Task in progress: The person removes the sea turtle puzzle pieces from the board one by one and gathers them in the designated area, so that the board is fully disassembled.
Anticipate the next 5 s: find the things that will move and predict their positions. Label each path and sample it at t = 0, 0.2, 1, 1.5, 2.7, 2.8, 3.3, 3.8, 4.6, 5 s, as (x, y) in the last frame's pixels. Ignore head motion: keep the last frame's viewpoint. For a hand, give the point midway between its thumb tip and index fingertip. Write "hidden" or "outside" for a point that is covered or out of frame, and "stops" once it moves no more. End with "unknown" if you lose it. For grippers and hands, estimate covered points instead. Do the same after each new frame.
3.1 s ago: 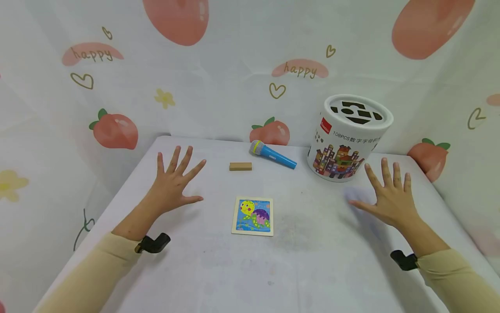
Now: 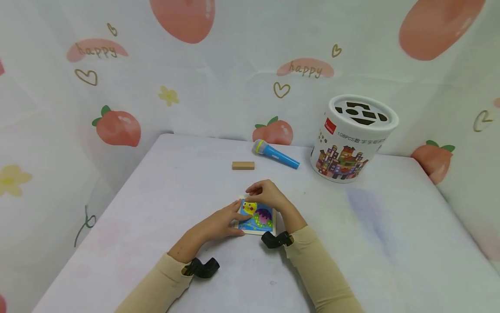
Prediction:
blue and yellow corner puzzle piece: (248, 206) (248, 206) (247, 204) (246, 205) (245, 204) (246, 202) (246, 203) (255, 204) (278, 201) (288, 201)
right hand: (243, 198) (239, 200) (241, 205) (244, 204) (242, 204) (242, 202) (243, 201) (252, 200) (276, 197) (288, 197)

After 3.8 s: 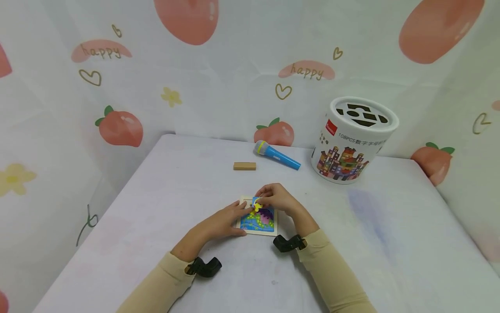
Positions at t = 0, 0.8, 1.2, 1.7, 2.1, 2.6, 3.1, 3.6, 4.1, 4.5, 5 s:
blue and yellow corner puzzle piece: (257, 203) (279, 201) (290, 201) (296, 204) stops
right hand: (254, 200) (278, 197) (289, 198) (296, 201) (295, 203) (294, 203) (295, 203) (283, 199) (259, 199) (254, 205) (256, 203)

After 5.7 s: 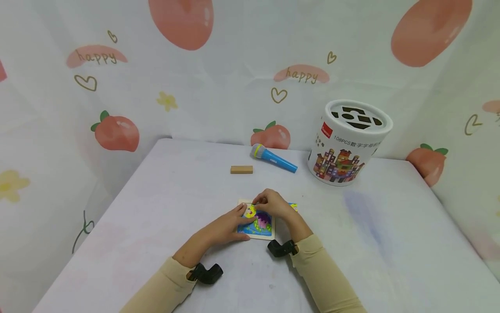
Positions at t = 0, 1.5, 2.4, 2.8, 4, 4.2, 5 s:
yellow and blue edge puzzle piece: (254, 209) (254, 208) (271, 209) (288, 207) (310, 208) stops
right hand: (252, 207) (253, 206) (272, 205) (287, 203) (310, 204) stops

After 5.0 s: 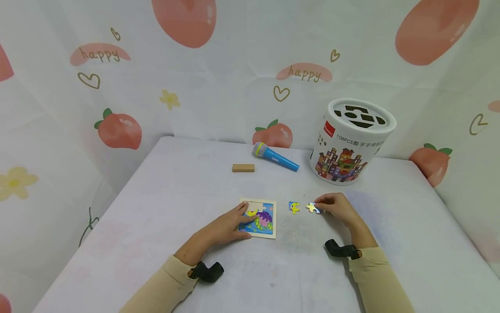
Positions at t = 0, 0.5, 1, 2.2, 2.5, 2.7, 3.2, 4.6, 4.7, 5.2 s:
right hand: (313, 205) (313, 205) (312, 208) (308, 204) (299, 203) (292, 203) (276, 203) (263, 208) stops

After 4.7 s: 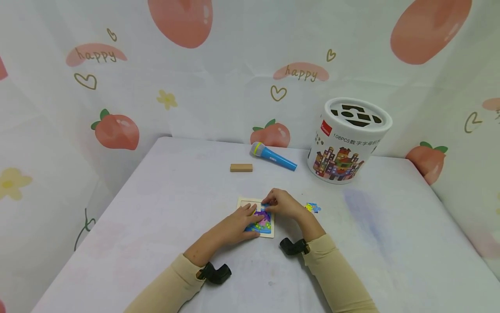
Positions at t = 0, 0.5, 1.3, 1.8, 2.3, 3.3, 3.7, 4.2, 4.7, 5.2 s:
light blue corner puzzle piece: (266, 207) (265, 206) (266, 205) (267, 203) (277, 203) (304, 203) (314, 201) (325, 202) (330, 206) (333, 208)
right hand: (261, 207) (261, 204) (261, 205) (263, 202) (274, 200) (303, 199) (313, 198) (324, 198) (330, 201) (332, 204)

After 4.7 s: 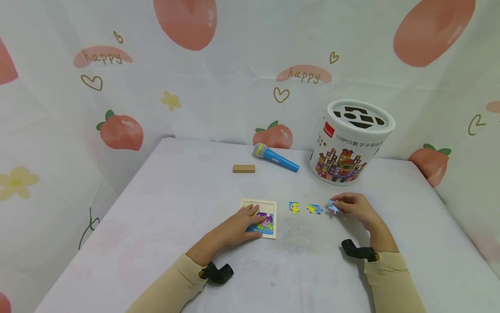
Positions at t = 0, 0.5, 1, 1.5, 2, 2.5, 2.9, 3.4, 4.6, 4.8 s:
right hand: (333, 202) (335, 205) (335, 208) (335, 209) (335, 210) (335, 210) (335, 210) (333, 201) (271, 203) (262, 205)

